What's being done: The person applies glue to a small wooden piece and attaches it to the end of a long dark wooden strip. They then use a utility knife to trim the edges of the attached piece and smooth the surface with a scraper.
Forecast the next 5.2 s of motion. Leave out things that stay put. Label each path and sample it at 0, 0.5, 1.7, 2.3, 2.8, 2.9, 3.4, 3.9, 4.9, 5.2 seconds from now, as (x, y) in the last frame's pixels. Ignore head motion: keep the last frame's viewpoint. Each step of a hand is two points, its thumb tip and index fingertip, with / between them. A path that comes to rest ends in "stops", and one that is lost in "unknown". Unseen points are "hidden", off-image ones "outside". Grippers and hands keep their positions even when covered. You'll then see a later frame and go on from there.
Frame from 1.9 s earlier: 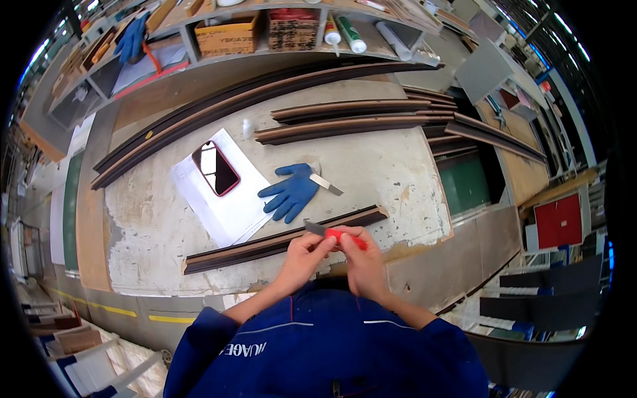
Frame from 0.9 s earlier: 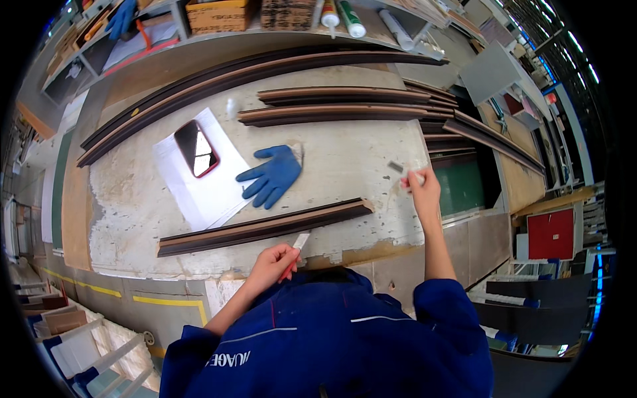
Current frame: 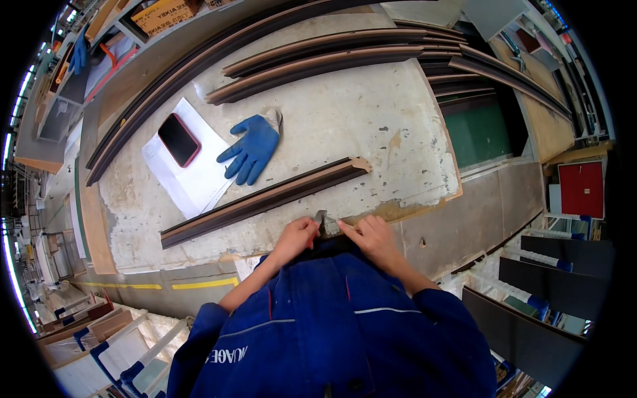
red-handled knife: (317, 223) (318, 225) (319, 223) (314, 228) (314, 228) (314, 228) (313, 228) (307, 232) (294, 235) (285, 240)
blade with white taped handle: (337, 223) (334, 224) (332, 217) (328, 227) (327, 221) (327, 226) (329, 221) (338, 215) (338, 215) (404, 223)
left hand: (317, 221)/(316, 235) (318, 225)/(317, 237) (319, 225)/(318, 235) (314, 229)/(314, 240) (313, 228)/(314, 240) (313, 229)/(313, 241) (313, 228)/(314, 240) (307, 237)/(300, 224) (295, 238)/(287, 244) (287, 243)/(280, 250)
right hand: (357, 236)/(341, 221) (348, 240)/(335, 223) (345, 233)/(331, 217) (344, 236)/(329, 223) (342, 236)/(328, 223) (343, 238)/(327, 225) (345, 236)/(327, 224) (352, 228)/(336, 214) (347, 226)/(337, 214) (404, 230)/(403, 229)

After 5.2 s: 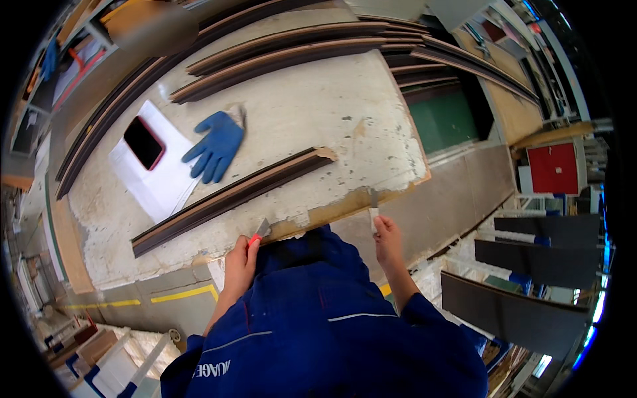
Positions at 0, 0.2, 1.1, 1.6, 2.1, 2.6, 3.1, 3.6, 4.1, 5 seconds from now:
red-handled knife: (256, 237) (265, 231) (268, 212) (269, 152) (351, 131) (363, 139) (374, 138) (381, 161) (364, 176) (353, 178)
blade with white taped handle: (374, 211) (372, 225) (412, 177) (376, 137) stops
small white glue bottle: (163, 91) (163, 91) (163, 91) (163, 91) (163, 91) (172, 94) (154, 109) (280, 182) (311, 134) (323, 127)
left hand: (258, 240)/(252, 248) (265, 234)/(258, 240) (263, 216)/(258, 227) (272, 162)/(275, 174) (210, 162)/(215, 171) (182, 100)/(168, 92) (161, 111)/(155, 115) (277, 197)/(273, 188) (284, 149)/(294, 136) (294, 141)/(308, 134)
right hand: (375, 218)/(374, 217) (370, 231)/(369, 231) (413, 185)/(414, 187) (277, 165)/(261, 153) (349, 120)/(343, 118) (367, 132)/(361, 131) (374, 130)/(367, 132) (385, 157)/(379, 156) (365, 171)/(360, 173) (352, 177)/(351, 177)

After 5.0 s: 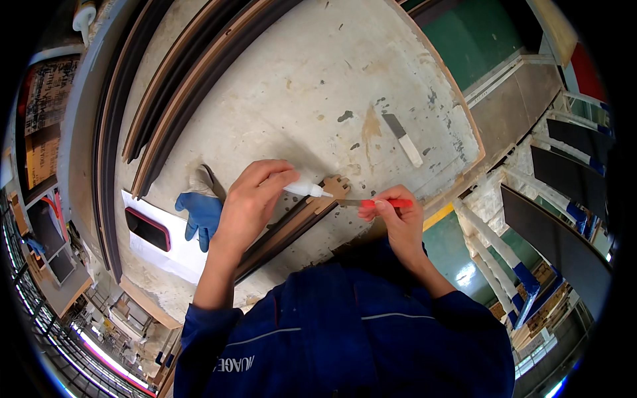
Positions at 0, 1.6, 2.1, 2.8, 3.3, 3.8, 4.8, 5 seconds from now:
red-handled knife: (376, 203) (372, 212) (384, 183) (390, 132) (359, 89) stops
blade with white taped handle: (402, 139) (402, 139) (402, 139) (402, 139) (402, 139) (400, 167) (391, 334) (372, 345)
small white glue bottle: (304, 188) (307, 176) (296, 177) (258, 164) stops
short dark wooden strip: (276, 239) (276, 239) (276, 239) (276, 239) (276, 239) (270, 239) (298, 288) (300, 288)
left hand: (282, 187)/(293, 175) (280, 181)/(293, 165) (282, 182)/(287, 167) (269, 165)/(260, 153) (260, 186)/(236, 167) (320, 217)/(298, 199) (355, 340)/(323, 308) (357, 343)/(326, 309)
right hand: (374, 201)/(374, 200) (364, 215)/(368, 208) (375, 177)/(370, 187) (394, 137)/(395, 118) (423, 101)/(435, 94) (401, 173)/(402, 160) (393, 308)/(397, 283) (371, 323)/(381, 298)

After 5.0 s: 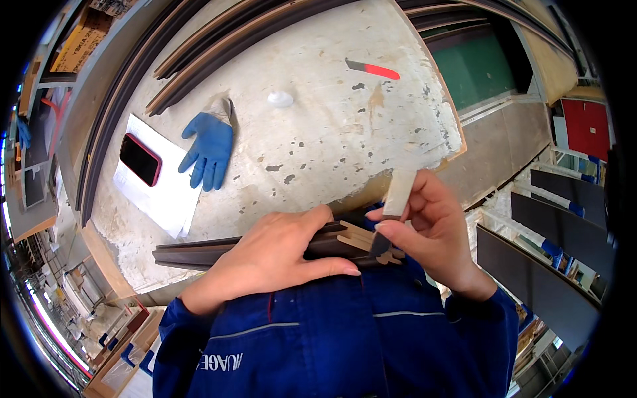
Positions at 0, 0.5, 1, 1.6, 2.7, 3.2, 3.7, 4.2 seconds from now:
blade with white taped handle: (393, 209) (394, 206) (404, 230) (412, 238) (421, 242) (413, 246) (409, 267) (408, 268)
left hand: (353, 273)/(321, 234) (354, 274)/(321, 234) (356, 279)/(325, 241) (356, 282)/(325, 246) (356, 285)/(323, 244) (354, 285)/(323, 244) (357, 288)/(324, 255) (356, 287)/(326, 255)
right hand: (378, 227)/(388, 198) (373, 237)/(387, 210) (372, 257)/(380, 234) (375, 263)/(383, 238) (386, 262)/(389, 253) (374, 268)/(380, 254) (377, 276)/(386, 268) (376, 277)/(387, 269)

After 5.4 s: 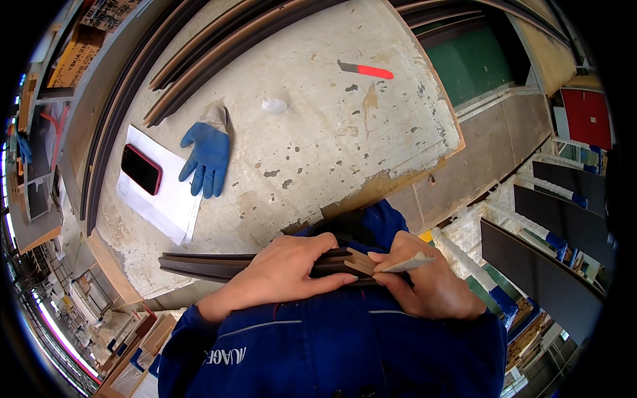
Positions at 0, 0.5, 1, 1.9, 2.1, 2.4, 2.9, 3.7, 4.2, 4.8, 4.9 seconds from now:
blade with white taped handle: (401, 265) (402, 266) (403, 265) (408, 260) (422, 249) (444, 217) (397, 180) (400, 197) stops
short dark wooden strip: (279, 267) (280, 267) (279, 266) (280, 265) (281, 264) (282, 265) (298, 271) (308, 283) (311, 284) stops
left hand: (352, 282)/(325, 258) (352, 282)/(326, 259) (352, 281)/(324, 258) (351, 279)/(323, 256) (351, 278)/(322, 254) (353, 279)/(321, 253) (349, 284)/(326, 250) (351, 296)/(322, 275) (353, 295)/(322, 277) (354, 292)/(323, 283) (354, 291)/(324, 282)
right hand: (374, 278)/(382, 270) (374, 279)/(382, 271) (375, 279)/(381, 267) (376, 276)/(384, 267) (385, 269)/(389, 262) (414, 234)/(410, 225) (399, 173)/(389, 178) (393, 196)/(381, 204) (390, 200)/(378, 202) stops

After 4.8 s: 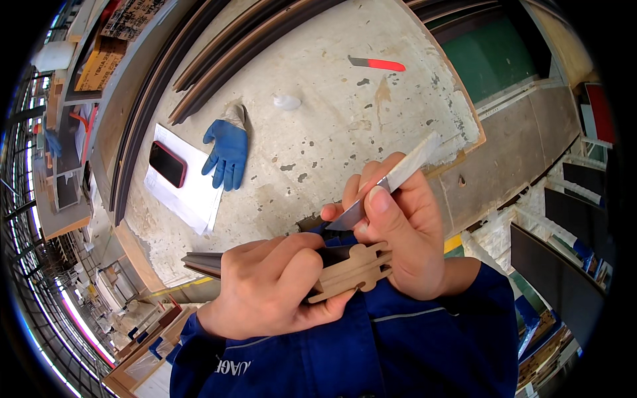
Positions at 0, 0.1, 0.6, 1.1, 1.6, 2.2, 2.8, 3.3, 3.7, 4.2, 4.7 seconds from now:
left hand: (346, 283)/(310, 268) (346, 282)/(311, 268) (347, 283)/(312, 271) (348, 286)/(313, 274) (346, 284)/(318, 272) stops
right hand: (374, 186)/(363, 191) (374, 186)/(363, 190) (374, 186)/(365, 193) (374, 187)/(364, 192) (368, 200)/(355, 177) (371, 186)/(360, 188) (370, 187)/(360, 187) (365, 199)/(355, 182) (362, 199)/(351, 178) (368, 190)/(359, 193) (368, 194)/(360, 193)

